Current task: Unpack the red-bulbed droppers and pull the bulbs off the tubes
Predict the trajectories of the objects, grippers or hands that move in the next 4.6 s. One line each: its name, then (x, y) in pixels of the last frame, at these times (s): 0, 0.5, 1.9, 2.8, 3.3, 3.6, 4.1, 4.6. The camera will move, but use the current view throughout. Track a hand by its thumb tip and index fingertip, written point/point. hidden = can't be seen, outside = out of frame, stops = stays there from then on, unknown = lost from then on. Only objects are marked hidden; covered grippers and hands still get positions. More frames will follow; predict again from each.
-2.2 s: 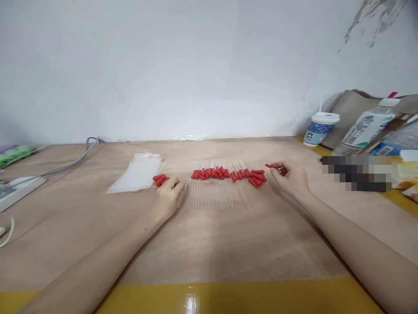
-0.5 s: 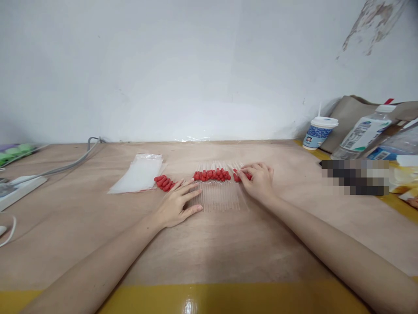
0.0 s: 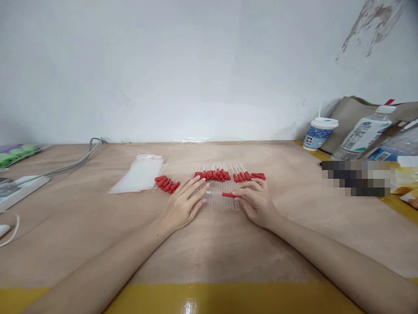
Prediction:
red rubber bulb: (229, 195) hidden (225, 211) (225, 213) (262, 185) (280, 171) (269, 168) (261, 176)
clear dropper tube: (214, 194) (216, 205) (216, 211) (218, 214) (192, 182) (185, 183) (187, 186) hidden
left hand: (203, 200)/(210, 186) (215, 209)/(217, 205) (211, 214)/(215, 212) (210, 217)/(214, 217) (183, 186)/(187, 186) (181, 186)/(188, 180) (196, 200)/(194, 192) (199, 201)/(192, 199)
right hand: (239, 197)/(233, 195) (221, 210)/(218, 203) (226, 214)/(221, 207) (233, 215)/(224, 212) (252, 188)/(248, 182) (268, 169)/(273, 166) (272, 170)/(274, 166) (260, 178)/(264, 174)

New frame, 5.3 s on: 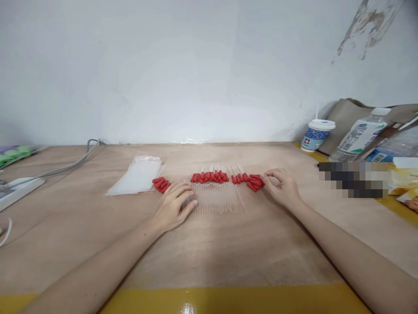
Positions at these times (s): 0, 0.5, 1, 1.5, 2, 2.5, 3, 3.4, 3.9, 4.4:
red rubber bulb: hidden hidden hidden (234, 194) (228, 205) (223, 214) (227, 216) (276, 168) (265, 168) (257, 169)
clear dropper tube: hidden hidden (220, 168) (216, 188) (217, 205) (218, 213) (218, 215) (178, 177) (186, 186) hidden
left hand: (195, 202)/(197, 196) (176, 189)/(182, 183) (190, 197)/(193, 194) (197, 197)/(204, 184) (214, 208)/(216, 204) (214, 214)/(216, 213) (207, 216)/(211, 215) (172, 183)/(178, 179) (187, 196)/(188, 198) (195, 202)/(198, 196)
right hand: (263, 176)/(262, 178) (227, 170)/(229, 177) (224, 169)/(225, 174) (239, 193)/(238, 195) (225, 211)/(223, 200) (226, 216)/(222, 213) (231, 218)/(224, 214) (271, 166)/(274, 162) (268, 169)/(270, 167) (259, 168)/(258, 169)

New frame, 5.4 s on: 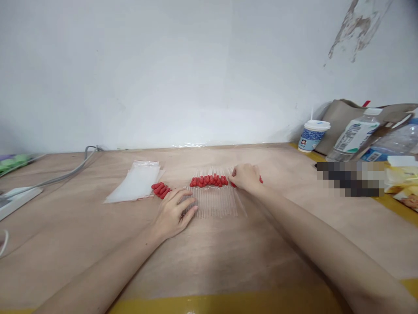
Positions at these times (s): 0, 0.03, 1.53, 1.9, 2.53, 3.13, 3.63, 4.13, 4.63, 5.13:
red rubber bulb: (233, 184) (233, 184) (222, 218) (244, 196) (276, 165) (257, 173) (257, 175) hidden hidden hidden
clear dropper tube: (230, 174) (229, 174) (214, 218) (215, 217) (184, 183) (186, 191) hidden hidden hidden hidden
red rubber bulb: hidden hidden (233, 182) (233, 182) (233, 182) (233, 182) (233, 182) (233, 182) (228, 182) (240, 171)
clear dropper tube: hidden hidden (232, 172) (232, 172) (232, 172) (232, 172) (232, 172) (232, 172) (229, 172) (229, 164)
left hand: (195, 207)/(197, 202) (195, 207)/(197, 202) (210, 219)/(214, 216) (207, 220)/(212, 217) (176, 190)/(182, 185) (197, 211)/(196, 197) (198, 216)/(202, 199) (195, 210)/(201, 199) (196, 212)/(202, 200) (195, 207)/(198, 186)
right hand: (232, 176)/(235, 179) (230, 177)/(234, 179) (223, 220)/(218, 217) (227, 221)/(220, 218) (272, 167)/(271, 164) (260, 172)/(263, 168) (265, 168)/(261, 169) (245, 171)/(247, 175) (231, 177)/(234, 178) (242, 171)/(240, 169)

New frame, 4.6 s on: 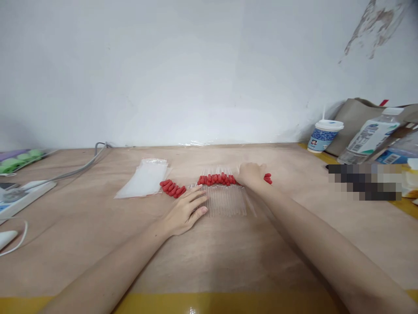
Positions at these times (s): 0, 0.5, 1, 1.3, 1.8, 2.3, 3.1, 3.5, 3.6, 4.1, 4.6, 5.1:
red rubber bulb: (236, 181) (250, 170) (253, 178) (255, 184) (259, 194) (282, 161) (264, 175) (264, 174) (264, 174) hidden hidden hidden
clear dropper tube: (236, 171) (238, 163) (228, 208) (226, 210) (210, 195) (225, 188) hidden hidden hidden hidden hidden hidden
red rubber bulb: (246, 180) (246, 180) (246, 180) (246, 180) (246, 180) (246, 180) (246, 180) (246, 180) (246, 180) (246, 180) (245, 193) (244, 208)
clear dropper tube: (244, 170) (244, 170) (244, 170) (244, 170) (244, 170) (244, 170) (244, 170) (244, 170) (244, 170) (244, 170) (242, 168) (232, 208)
left hand: (204, 209)/(210, 198) (204, 205)/(207, 184) (220, 213)/(226, 206) (221, 213)/(225, 208) (199, 202)/(204, 198) (222, 197)/(227, 195) (273, 232)/(269, 206) (271, 214)/(268, 198) (271, 212)/(267, 199) (213, 216)/(220, 213) (208, 213)/(216, 210) (217, 215)/(226, 203)
right hand: (239, 176)/(241, 177) (251, 170)/(249, 168) (239, 210)/(231, 206) (234, 213)/(227, 206) (262, 194)/(254, 190) (278, 162)/(278, 162) (265, 172)/(265, 172) (269, 166)/(266, 168) (269, 167)/(264, 169) (258, 169)/(261, 173) (242, 171)/(246, 173) (246, 211)/(241, 207)

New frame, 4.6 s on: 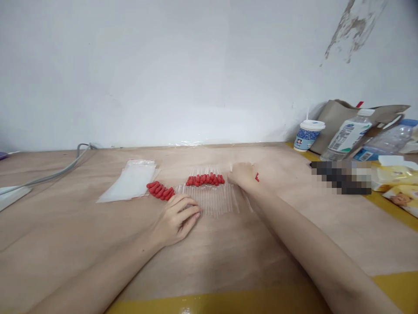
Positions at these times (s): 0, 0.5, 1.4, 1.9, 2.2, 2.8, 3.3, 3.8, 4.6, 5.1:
red rubber bulb: (232, 193) (230, 208) (222, 223) (246, 199) (258, 187) (262, 165) (253, 173) (253, 174) hidden hidden
clear dropper tube: (231, 168) (217, 209) (215, 222) (216, 223) (200, 198) (217, 194) hidden hidden hidden hidden
red rubber bulb: (241, 180) (241, 180) (241, 180) (241, 180) (241, 180) (241, 180) (241, 180) (241, 180) (238, 180) (233, 189)
clear dropper tube: (237, 171) (237, 171) (237, 171) (237, 171) (237, 171) (237, 171) (237, 171) (237, 171) (235, 170) (214, 187)
left hand: (195, 214)/(203, 211) (204, 216)/(212, 204) (207, 225)/(212, 221) (203, 225)/(209, 222) (187, 204)/(196, 195) (216, 205)/(223, 201) (225, 219)/(228, 196) (193, 221)/(202, 214) (188, 218)/(194, 215) (197, 199)/(202, 186)
right hand: (230, 171)/(234, 174) (233, 211)/(228, 208) (224, 224)/(220, 222) (231, 223)/(226, 218) (251, 188)/(251, 182) (263, 167)/(266, 164) (257, 171)/(260, 171) (263, 167)/(264, 168) (238, 172)/(242, 172) (231, 189)/(227, 183)

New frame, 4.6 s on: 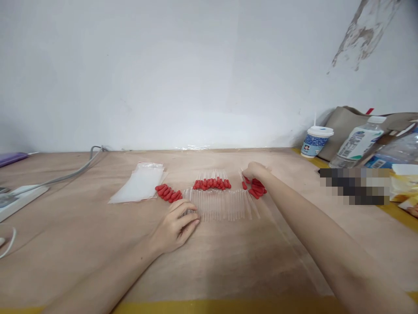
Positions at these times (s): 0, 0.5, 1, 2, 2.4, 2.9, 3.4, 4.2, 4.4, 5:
red rubber bulb: (245, 185) (241, 194) (230, 227) (254, 192) (275, 163) (261, 177) (259, 179) hidden hidden hidden
clear dropper tube: (242, 174) (223, 191) (224, 225) (211, 202) (225, 192) (229, 197) hidden hidden hidden hidden
red-bulbed clear dropper: hidden hidden (234, 180) (234, 180) (234, 180) (234, 180) (234, 180) (233, 181) (234, 166) (225, 220)
left hand: (196, 221)/(202, 218) (205, 202)/(211, 190) (216, 228)/(222, 225) (201, 209)/(208, 204) (219, 199)/(226, 195) (239, 221)/(235, 207) (233, 225)/(232, 199) (189, 217)/(196, 213) (190, 217)/(197, 214) (219, 223)/(225, 213)
right hand: (244, 176)/(248, 176) (238, 194)/(234, 188) (231, 229)/(228, 224) (259, 202)/(253, 192) (276, 168)/(276, 162) (264, 179)/(269, 174) (268, 178)/(271, 178) (233, 182)/(236, 183) (236, 169)/(237, 173) (232, 222)/(228, 218)

